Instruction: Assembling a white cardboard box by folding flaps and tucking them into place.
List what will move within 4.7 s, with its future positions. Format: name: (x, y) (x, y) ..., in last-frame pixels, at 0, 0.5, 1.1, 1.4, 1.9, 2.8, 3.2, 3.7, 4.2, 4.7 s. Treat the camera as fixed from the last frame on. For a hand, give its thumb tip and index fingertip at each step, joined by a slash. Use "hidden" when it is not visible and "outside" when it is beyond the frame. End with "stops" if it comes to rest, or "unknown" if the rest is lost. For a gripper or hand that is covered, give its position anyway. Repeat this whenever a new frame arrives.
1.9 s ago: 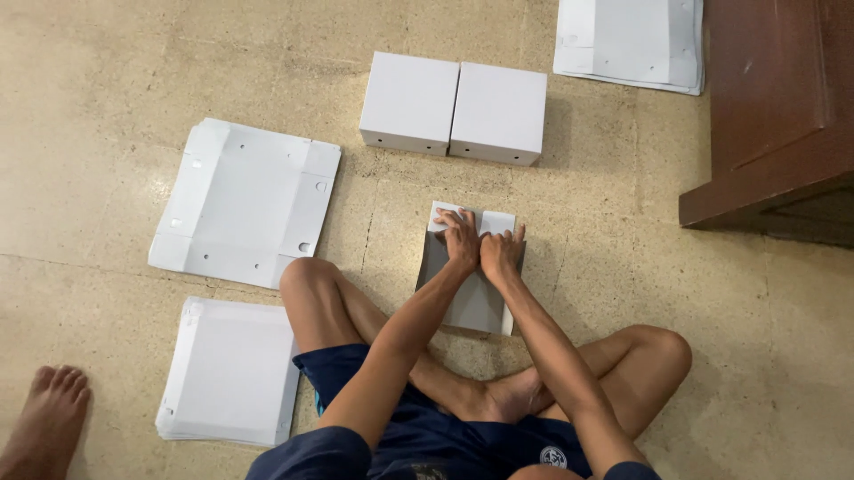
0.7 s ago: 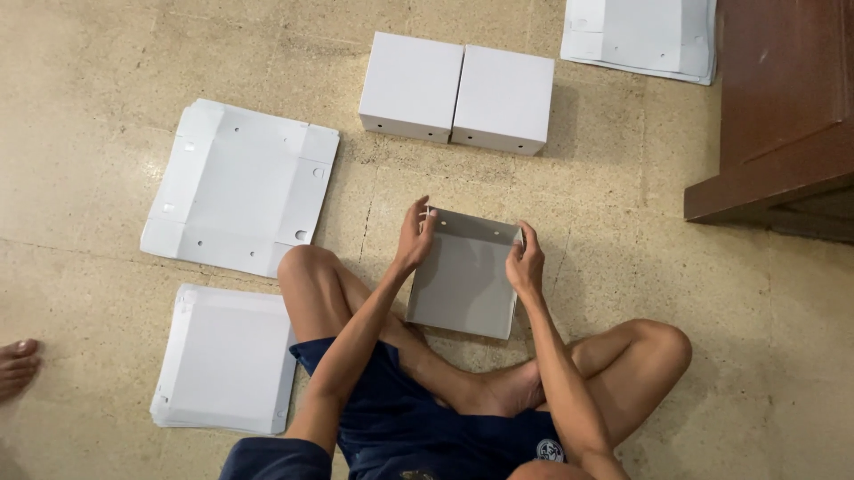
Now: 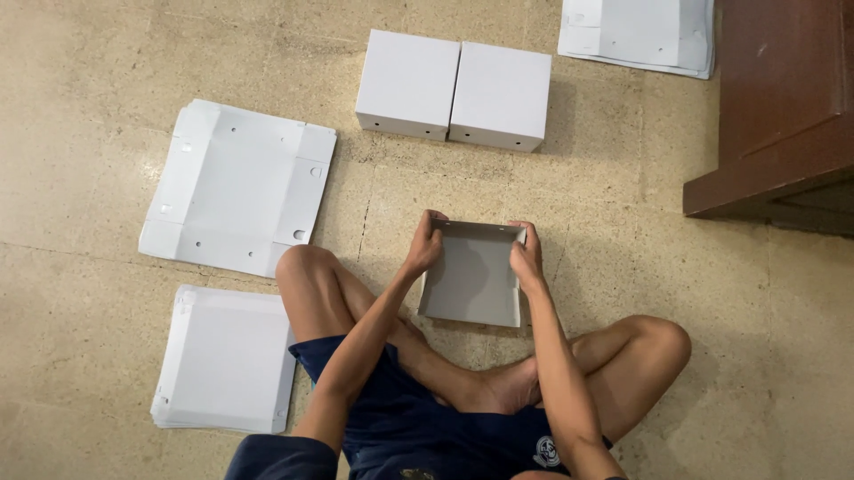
left hand: (436, 236)/(446, 220) (436, 236)/(441, 224) (432, 238)/(441, 225) (431, 234)/(437, 226) (432, 235)/(440, 227) (429, 238)/(437, 228) (471, 246)/(474, 241) (516, 252)/(508, 253) (522, 253)/(515, 247) (520, 250)/(515, 244)
right hand: (517, 242)/(507, 222) (514, 251)/(506, 236) (512, 253)/(500, 236) (511, 255)/(500, 238) (513, 254)/(502, 236) (514, 258)/(502, 241) (510, 253)/(503, 241) (516, 234)/(506, 240) (528, 228)/(504, 239) (530, 227)/(503, 237)

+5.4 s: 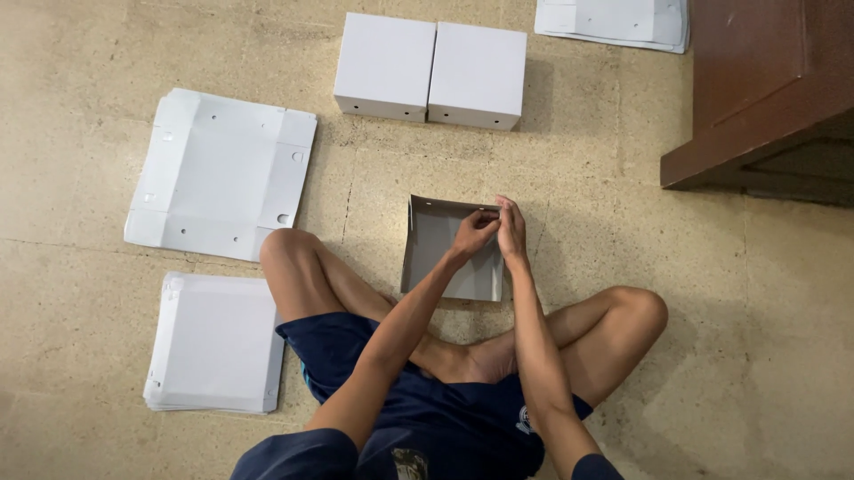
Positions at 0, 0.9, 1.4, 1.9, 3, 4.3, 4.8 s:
right hand: (507, 200)/(495, 193) (512, 215)/(505, 222) (511, 211)/(505, 223) (508, 209)/(502, 221) (507, 210)/(503, 222) (502, 209)/(497, 225) (499, 211)/(494, 223)

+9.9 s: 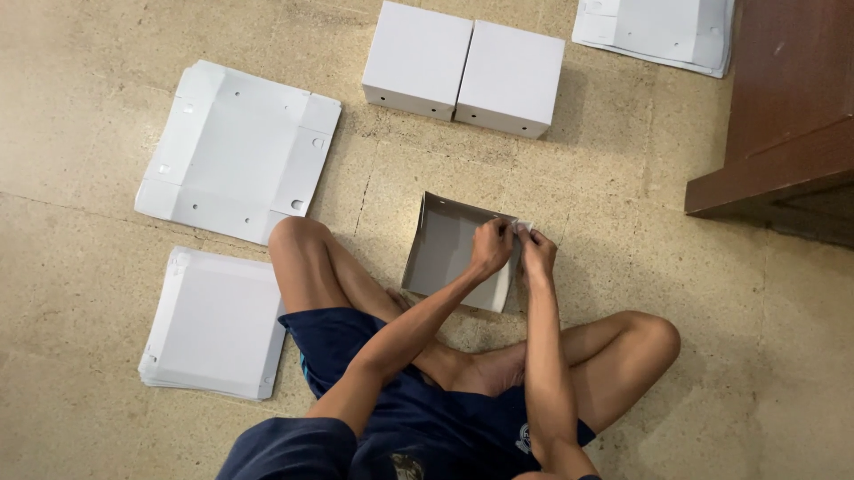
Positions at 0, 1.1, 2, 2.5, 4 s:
right hand: (518, 226)/(517, 240) (514, 226)/(514, 242) (520, 221)/(517, 228) (519, 218)/(517, 221) (522, 220)/(520, 232)

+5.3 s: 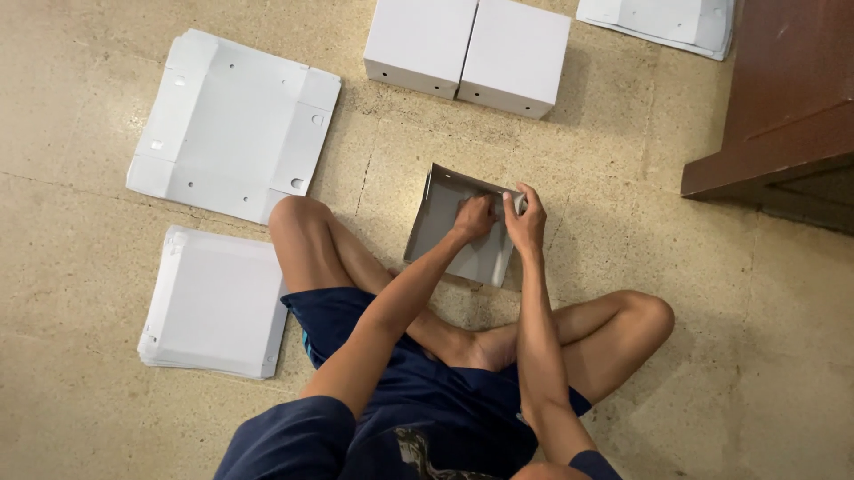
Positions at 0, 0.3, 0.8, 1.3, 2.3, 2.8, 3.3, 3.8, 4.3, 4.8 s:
white cardboard box with gray interior: (464, 227) (449, 202) (466, 210) stops
left hand: (494, 214)/(491, 216) (493, 219)/(485, 216) (467, 242)/(460, 238) (441, 248)/(415, 218) (410, 247)/(400, 255) (405, 244)/(401, 253) (404, 244)/(400, 254) (407, 239)/(400, 252) (409, 237)/(397, 239) (405, 234)/(399, 236)
right hand: (508, 191)/(519, 183) (513, 227)/(513, 229) (499, 261)/(498, 271) (527, 224)/(527, 223) (510, 247)/(509, 275) stops

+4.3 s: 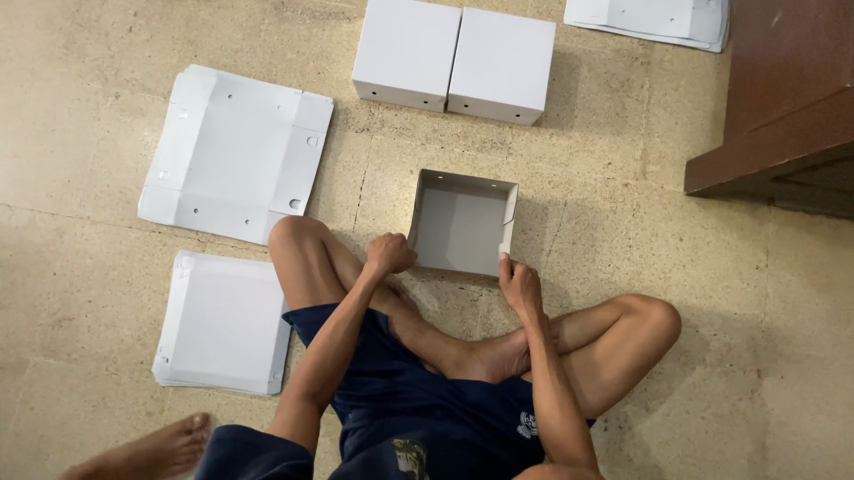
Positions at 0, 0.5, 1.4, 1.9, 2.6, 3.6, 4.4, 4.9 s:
left hand: (410, 254)/(399, 256) (406, 251)/(401, 254) (407, 249)/(399, 262) (402, 247)/(400, 263) (403, 246)/(400, 255) (488, 264)/(479, 254) (484, 282)/(495, 272) (475, 285)/(489, 273)
right hand: (505, 255)/(508, 284) (504, 255)/(508, 284) (504, 260)/(508, 290) (502, 258)/(506, 287) (502, 251)/(508, 283) (507, 250)/(505, 272) (509, 253)/(501, 268) (503, 266)/(507, 281)

